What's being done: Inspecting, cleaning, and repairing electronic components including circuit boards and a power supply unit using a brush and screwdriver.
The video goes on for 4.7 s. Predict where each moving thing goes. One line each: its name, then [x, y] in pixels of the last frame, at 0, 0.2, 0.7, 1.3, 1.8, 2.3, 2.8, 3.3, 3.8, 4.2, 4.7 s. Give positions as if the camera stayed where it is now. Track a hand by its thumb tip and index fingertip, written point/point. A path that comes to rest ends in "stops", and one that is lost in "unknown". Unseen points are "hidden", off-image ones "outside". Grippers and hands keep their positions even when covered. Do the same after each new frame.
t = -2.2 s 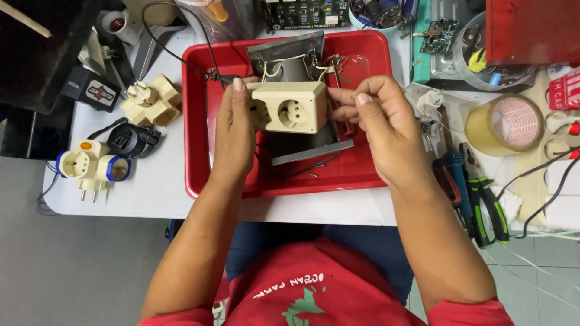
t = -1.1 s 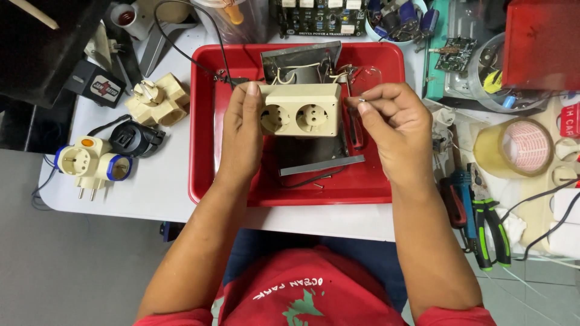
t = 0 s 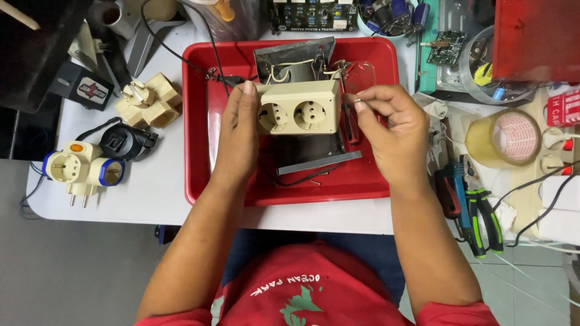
small metal screw: [357, 100] [355, 98] [354, 101] [341, 104] [339, 106] [337, 108] [337, 109] [337, 108] hidden hidden hidden
left hand: [251, 85]/[271, 92] [250, 84]/[271, 91] [248, 82]/[271, 89] [242, 81]/[271, 85] stops
right hand: [358, 105]/[359, 94] [358, 102]/[356, 93] [356, 105]/[354, 96] [349, 108]/[346, 102] [348, 108]/[342, 108] [344, 114]/[339, 110] [345, 117]/[344, 111] [345, 113]/[342, 108] [345, 115]/[341, 110] [344, 117]/[341, 112] [342, 116]/[339, 115]

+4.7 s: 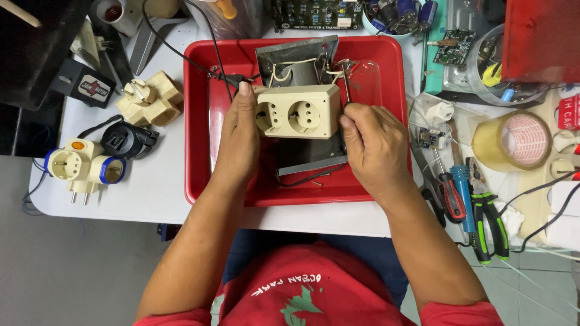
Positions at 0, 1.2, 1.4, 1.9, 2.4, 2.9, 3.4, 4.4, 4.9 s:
cream double socket box: [295, 111] [296, 111] [294, 111] [293, 111] [295, 112] [297, 116] [298, 117] [283, 108] [278, 108]
left hand: [243, 82]/[274, 92] [243, 84]/[275, 92] [242, 83]/[275, 91] [240, 83]/[274, 90] [242, 84]/[273, 86] [247, 86]/[275, 92] [246, 88]/[273, 95] [229, 91]/[256, 88] [225, 89]/[255, 88]
right hand: [345, 118]/[342, 116] [351, 114]/[348, 117] [344, 120]/[344, 114] [345, 121]/[343, 113] [353, 121]/[346, 117] [347, 127]/[343, 122] [347, 128]/[343, 129] [501, 214]/[510, 210] [448, 205]/[467, 206]

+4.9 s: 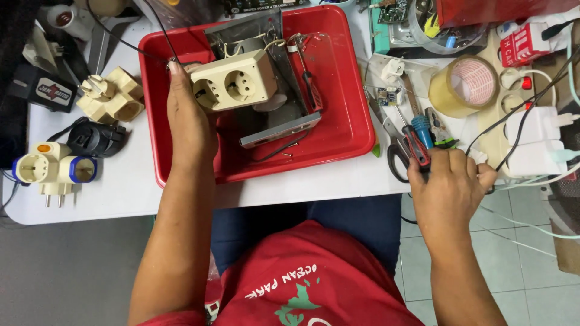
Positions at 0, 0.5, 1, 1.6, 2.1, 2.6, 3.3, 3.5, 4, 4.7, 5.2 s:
cream double socket box: [230, 81] [230, 80] [228, 80] [226, 80] [225, 74] [230, 85] [225, 84] [225, 82] [227, 82] [230, 79] [222, 65]
long red and black screwdriver: [307, 76] [307, 76] [307, 76] [307, 76] [307, 76] [307, 76] [308, 77] [311, 69] [381, 36] outside [337, 43]
short red and black screwdriver: [409, 132] [462, 146] [469, 150] [470, 151] [372, 132] [351, 121] [332, 117] stops
left hand: [171, 66]/[205, 66] [170, 65]/[207, 66] [168, 67]/[204, 67] [165, 66]/[202, 65] [162, 54]/[205, 58] [169, 64]/[203, 67] [167, 61]/[202, 66] [166, 62]/[202, 66] [168, 65]/[205, 68] [176, 57]/[215, 62] [170, 43]/[200, 44]
right hand: [414, 158]/[431, 154] [482, 174]/[500, 170] [503, 179]/[512, 168] [488, 181]/[501, 164] [382, 158]/[376, 147] [342, 152]/[349, 130] [305, 88]/[319, 86] [306, 80]/[320, 84] [388, 39]/[393, 38] [403, 7]/outside [357, 55]/[353, 35]

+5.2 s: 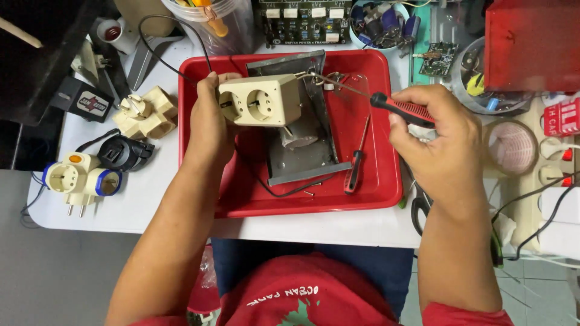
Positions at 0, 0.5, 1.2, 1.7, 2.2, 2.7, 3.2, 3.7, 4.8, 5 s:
cream double socket box: [258, 101] [255, 108] [257, 106] [257, 106] [257, 106] [259, 108] [259, 111] stops
long red and black screwdriver: [379, 100] [373, 121] [368, 120] [368, 119] [369, 120] [368, 120] [367, 126] [365, 130] [361, 139] [361, 139]
small metal screw: hidden [299, 114] [301, 113] [301, 113] [302, 113] [303, 114] [303, 122] [301, 123] [299, 125] [298, 127]
left hand: [212, 77]/[240, 79] [202, 73]/[232, 82] [205, 70]/[237, 82] [205, 70]/[238, 83] [207, 70]/[239, 82] [207, 70]/[240, 83] [207, 74]/[240, 87] [205, 74]/[239, 91] [207, 74]/[239, 93] [207, 75]/[236, 101]
right hand: [399, 118]/[399, 99] [394, 127]/[388, 115] [388, 126]/[384, 113] [388, 126]/[384, 111] [390, 125]/[385, 112] [389, 126]/[384, 113] [387, 136]/[383, 120] [383, 143]/[379, 125] [361, 142]/[374, 133] [362, 144]/[371, 135]

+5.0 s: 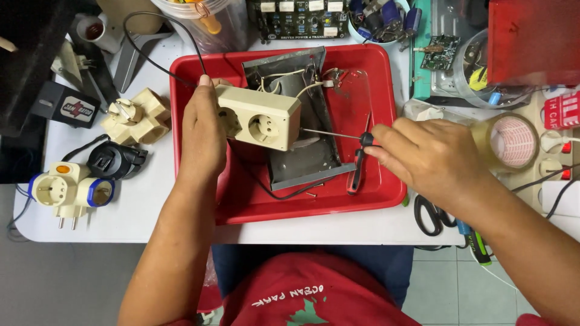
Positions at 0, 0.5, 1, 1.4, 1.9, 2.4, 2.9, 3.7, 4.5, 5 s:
long red and black screwdriver: [366, 139] [366, 145] [363, 146] [364, 145] [364, 148] [363, 146] [359, 150] [360, 149] [363, 154] [359, 150]
left hand: [204, 78]/[235, 105] [202, 77]/[237, 94] [203, 78]/[237, 103] [204, 79]/[235, 106] [205, 76]/[241, 100] [203, 76]/[240, 90] [202, 80]/[234, 95] stops
right hand: [368, 145]/[376, 136] [371, 162]/[375, 137] [367, 151]/[371, 137] [373, 158]/[366, 141] [376, 157]/[376, 146] [389, 127]/[372, 132] [364, 149]/[373, 141] [386, 134]/[375, 143] [364, 157]/[363, 175] [368, 142]/[367, 142]

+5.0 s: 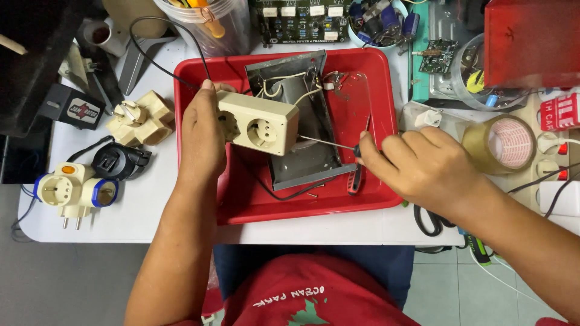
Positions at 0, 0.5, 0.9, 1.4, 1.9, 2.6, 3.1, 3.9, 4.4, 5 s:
right hand: [367, 142]/[367, 143] [365, 167]/[362, 152] [367, 159]/[371, 150] [358, 164]/[361, 147] [371, 173]/[372, 151] [369, 159]/[362, 176] [379, 145]/[376, 150] [386, 142]/[376, 150] [363, 158]/[369, 146] [368, 166]/[368, 148]

